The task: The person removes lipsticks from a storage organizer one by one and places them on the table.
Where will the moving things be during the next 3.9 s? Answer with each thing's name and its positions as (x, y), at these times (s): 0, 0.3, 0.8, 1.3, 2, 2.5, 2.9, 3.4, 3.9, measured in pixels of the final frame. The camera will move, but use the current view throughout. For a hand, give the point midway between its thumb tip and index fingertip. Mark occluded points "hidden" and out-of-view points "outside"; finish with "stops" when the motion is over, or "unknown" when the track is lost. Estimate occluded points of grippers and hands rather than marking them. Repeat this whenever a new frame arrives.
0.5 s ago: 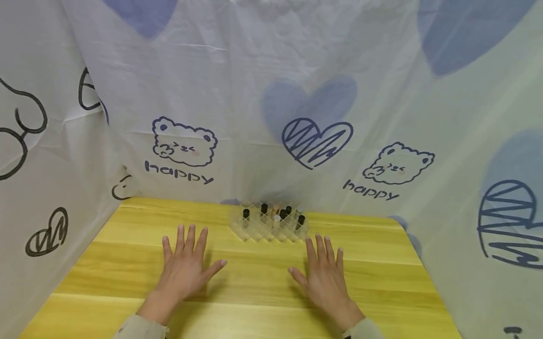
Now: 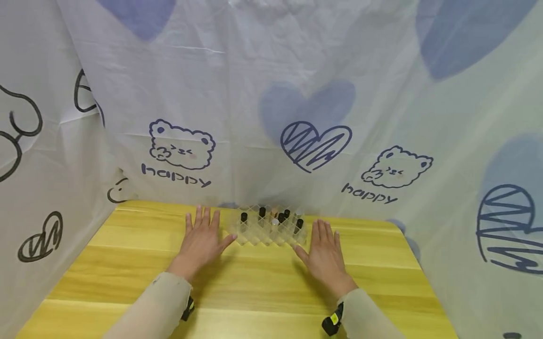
clear plastic lipstick organizer: (266, 227) (266, 227) (266, 226) (265, 231) (258, 247) (254, 261) (253, 270) (252, 277) (251, 278)
left hand: (227, 219) (234, 212) (236, 212) (235, 216) (226, 232) (219, 246) (217, 256) unknown
right hand: (302, 230) (298, 227) (295, 229) (294, 232) (289, 248) (287, 263) (287, 274) (286, 284) (286, 287)

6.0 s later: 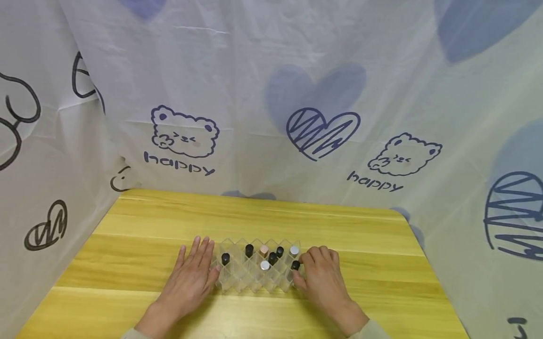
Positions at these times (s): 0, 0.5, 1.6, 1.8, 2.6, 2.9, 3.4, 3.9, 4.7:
black lipstick: (294, 269) (294, 266) (293, 266) (293, 266) (301, 256) (312, 245) (319, 238) (316, 240) (312, 244)
right hand: (295, 262) (295, 259) (295, 259) (296, 259) (302, 250) (314, 239) (320, 233) (318, 234) (313, 237)

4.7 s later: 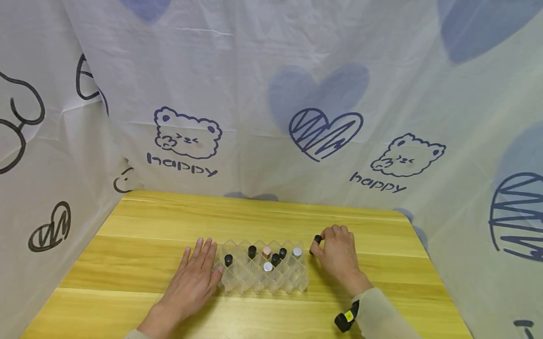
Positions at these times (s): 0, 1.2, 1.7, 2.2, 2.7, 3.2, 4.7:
right hand: (316, 238) (315, 237) (315, 236) (314, 233) (306, 234) (299, 242) (295, 249)

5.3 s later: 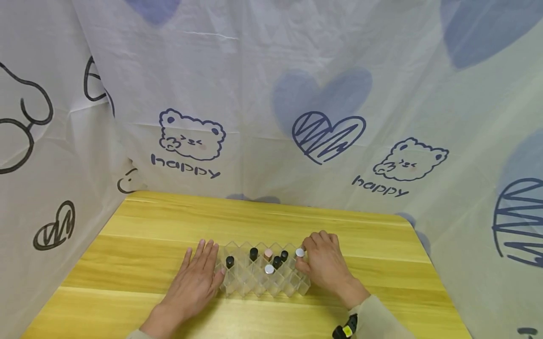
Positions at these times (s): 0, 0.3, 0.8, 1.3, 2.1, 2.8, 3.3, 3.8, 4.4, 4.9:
silver lipstick: (298, 257) (299, 255) (299, 255) (299, 252) (309, 247) (322, 250) (333, 251) (333, 252) (330, 251) (328, 249)
right hand: (299, 250) (299, 248) (300, 247) (301, 245) (310, 241) (322, 243) (333, 243) (333, 244) (330, 243) (328, 242)

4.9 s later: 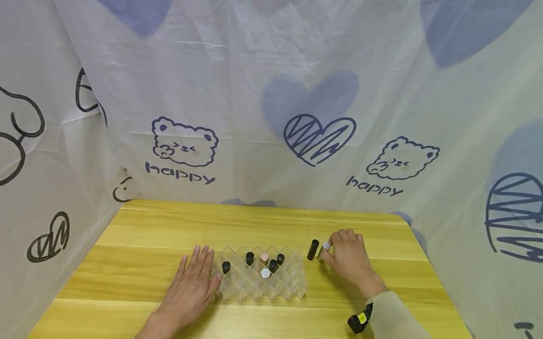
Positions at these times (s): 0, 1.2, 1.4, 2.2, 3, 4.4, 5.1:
right hand: (324, 244) (323, 242) (322, 239) (285, 250) (282, 251) stops

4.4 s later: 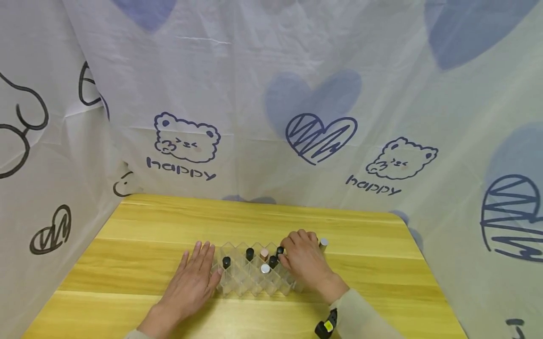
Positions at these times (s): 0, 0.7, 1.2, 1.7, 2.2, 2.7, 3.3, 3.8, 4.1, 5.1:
black lipstick with label: (279, 254) (280, 251) (286, 246) (304, 243) (317, 246) (330, 249) (336, 249) (332, 248) stops
right hand: (279, 246) (280, 244) (287, 237) (304, 235) (317, 239) (330, 242) (335, 241) (331, 240) stops

